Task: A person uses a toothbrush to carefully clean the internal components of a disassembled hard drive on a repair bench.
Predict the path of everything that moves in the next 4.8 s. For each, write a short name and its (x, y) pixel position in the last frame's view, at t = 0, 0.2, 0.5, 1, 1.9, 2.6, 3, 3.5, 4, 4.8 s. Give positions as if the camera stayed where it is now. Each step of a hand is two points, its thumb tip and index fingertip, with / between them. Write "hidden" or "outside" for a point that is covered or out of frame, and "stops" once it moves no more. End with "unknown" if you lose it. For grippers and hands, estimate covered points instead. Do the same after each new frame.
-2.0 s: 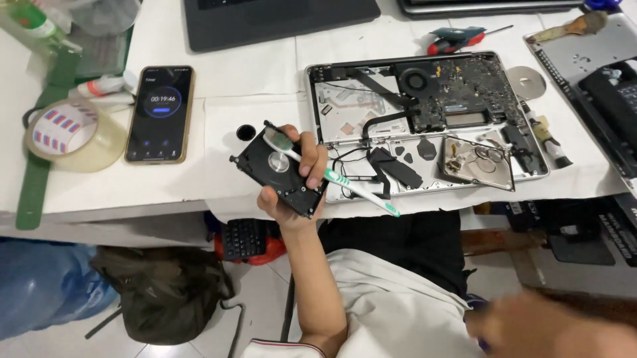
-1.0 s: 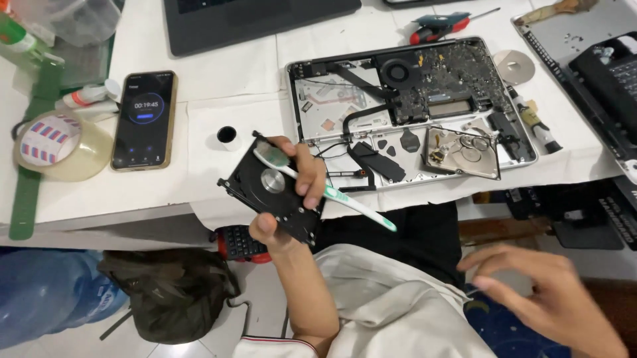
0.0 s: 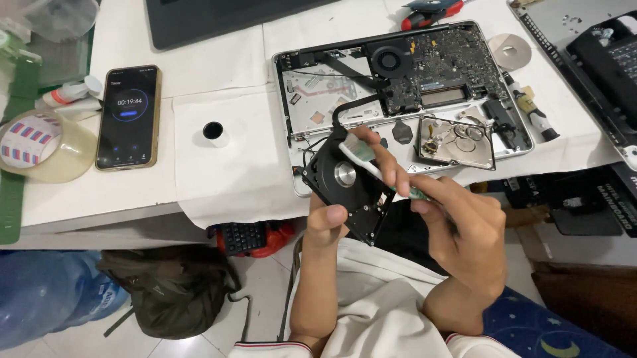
black hard drive casing: (348, 184) (333, 175) (327, 181) (335, 183) (338, 177) stops
green and white toothbrush: (403, 187) (425, 190) (425, 213) (401, 205) (411, 191) (408, 195) (394, 203) (412, 192) stops
left hand: (343, 209)/(374, 141) (322, 193)/(361, 122) (312, 184)/(367, 123) (323, 181)/(374, 133) (342, 176)/(373, 131) (338, 172)/(370, 133) (336, 171)/(370, 131) (341, 173)/(373, 132) (348, 173)/(373, 132) (348, 169)/(372, 132)
right hand: (419, 195)/(413, 183) (445, 201)/(427, 181) (433, 226)/(429, 195) (408, 219)/(403, 202) (432, 193)/(415, 187) (426, 197)/(403, 193) (418, 200)/(396, 193) (421, 198)/(407, 189) stops

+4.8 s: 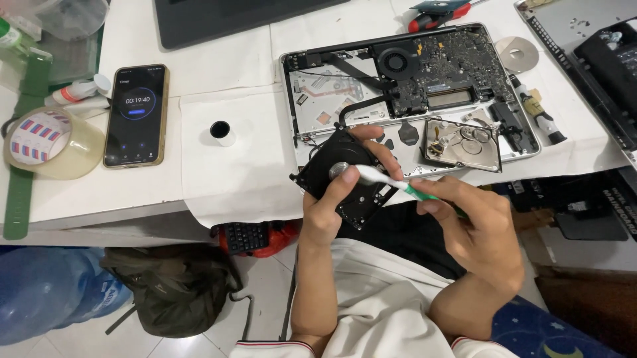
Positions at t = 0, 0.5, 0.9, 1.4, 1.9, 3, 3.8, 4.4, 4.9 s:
green and white toothbrush: (415, 192) (417, 196) (417, 204) (419, 195) (413, 200) (406, 201) (409, 205) (401, 216) (418, 195)
left hand: (355, 169)/(379, 134) (343, 164)/(386, 137) (345, 171)/(390, 141) (347, 171)/(389, 142) (345, 169)/(385, 140) (343, 163)/(388, 135) (338, 164)/(385, 135) (341, 167)/(388, 136) (335, 173)/(377, 145)
right hand: (426, 198)/(412, 187) (433, 203)/(419, 189) (431, 208)/(418, 196) (432, 202)/(418, 192) (426, 203)/(413, 192) (422, 200)/(410, 188) (417, 214)/(405, 203) (414, 216)/(403, 206) (423, 205)/(418, 191)

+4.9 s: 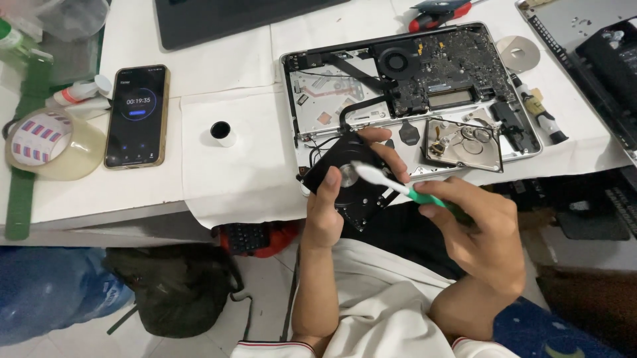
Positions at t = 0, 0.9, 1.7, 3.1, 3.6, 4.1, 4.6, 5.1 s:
black hard drive casing: (352, 182) (385, 193) (374, 190) (419, 202) (405, 197) (392, 193) (388, 189) (399, 185)
green and white toothbrush: (417, 196) (440, 197) (434, 205) (520, 271) (477, 261) (458, 251) (450, 248) (471, 247)
left hand: (334, 174)/(376, 146) (390, 238)/(399, 154) (384, 246)/(378, 141) (398, 205)/(394, 204) (399, 196)/(398, 188) (390, 202)/(394, 176) (395, 186)/(390, 178) (413, 205)/(406, 178)
right hand: (422, 205)/(417, 191) (395, 238)/(427, 165) (444, 208)/(426, 195) (472, 223)/(479, 206) (426, 217)/(439, 220) (409, 206)/(436, 224) (403, 213)/(447, 233) (427, 200)/(459, 227)

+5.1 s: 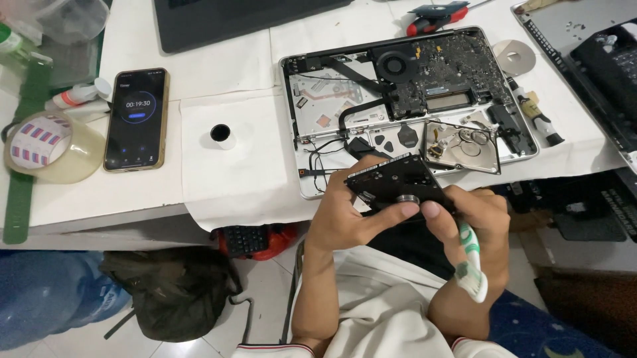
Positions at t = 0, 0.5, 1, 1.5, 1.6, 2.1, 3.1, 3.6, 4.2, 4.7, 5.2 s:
green and white toothbrush: (470, 248) (479, 250) (468, 252) (463, 253) (466, 251) (480, 251) (481, 251) (460, 253) (465, 244) (462, 246) (456, 245)
left hand: (413, 206)/(405, 179) (411, 211)/(408, 183) (408, 196)/(399, 181) (412, 200)/(391, 178) (413, 203)/(393, 178) (414, 215)/(403, 179) (410, 210)/(396, 169) (411, 201)/(381, 166) (411, 207)/(381, 157) (410, 200)/(385, 155) (413, 208)/(377, 153)
right hand: (426, 201)/(459, 228) (437, 196)/(445, 227) (426, 204)/(465, 230) (419, 205)/(451, 228) (421, 204)/(451, 228) (438, 200)/(442, 230) (441, 200)/(443, 230) (415, 216)/(450, 228) (426, 220)/(448, 229) (420, 221)/(453, 228) (419, 217)/(447, 226)

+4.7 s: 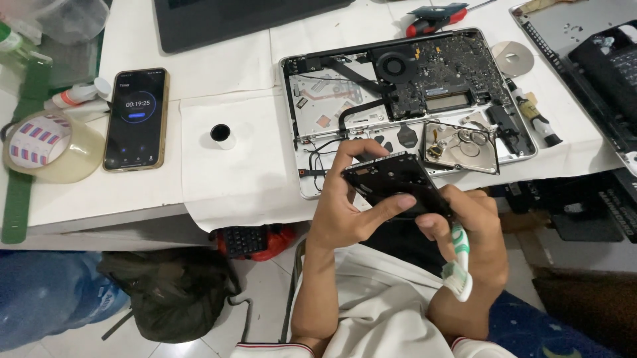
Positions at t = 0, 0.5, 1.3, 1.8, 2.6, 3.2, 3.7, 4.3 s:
black hard drive casing: (394, 186) (390, 186) (384, 186) (401, 186) (390, 188) (404, 183) (384, 184) (412, 182)
green and white toothbrush: (461, 246) (455, 245) (443, 247) (470, 243) (456, 245) (469, 243) (440, 245) (471, 240)
left hand: (409, 200)/(385, 156) (412, 208)/(377, 154) (410, 200)/(371, 156) (407, 207)/(388, 157) (413, 210)/(378, 154) (403, 202)/(393, 155) (410, 201)/(375, 155) (410, 202)/(401, 155)
right hand: (420, 221)/(452, 228) (418, 217)/(446, 226) (410, 219)/(441, 229) (433, 213)/(441, 221) (423, 221)/(446, 225) (437, 224)/(440, 233) (409, 215)/(425, 227) (441, 215)/(425, 209)

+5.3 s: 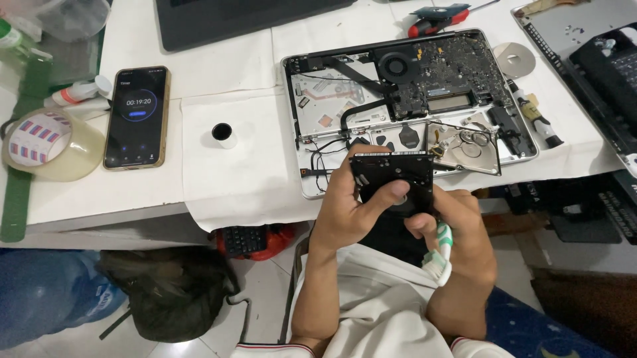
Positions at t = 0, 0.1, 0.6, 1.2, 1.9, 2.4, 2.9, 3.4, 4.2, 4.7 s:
black hard drive casing: (393, 184) (394, 184) (391, 184) (396, 187) (406, 192) (411, 189) (394, 188) (395, 188) (395, 191) (402, 193)
green and white toothbrush: (445, 243) (445, 242) (440, 242) (451, 243) (469, 242) (475, 240) (455, 245) (454, 242) (459, 244) (469, 242)
left hand: (402, 185)/(389, 159) (401, 183)/(389, 161) (376, 171)/(385, 160) (391, 184)/(389, 165) (398, 200)/(398, 163) (405, 212)/(406, 166) (413, 214)/(400, 171) (408, 200)/(403, 169) (413, 211)/(402, 172) (409, 213)/(402, 170)
right hand: (421, 224)/(421, 228) (421, 222)/(417, 227) (406, 215)/(403, 215) (425, 221)/(414, 223) (433, 204)/(430, 224) (441, 200)/(433, 225) (425, 214)/(420, 223) (419, 213)/(411, 220) (426, 207)/(425, 230) (437, 207)/(432, 229)

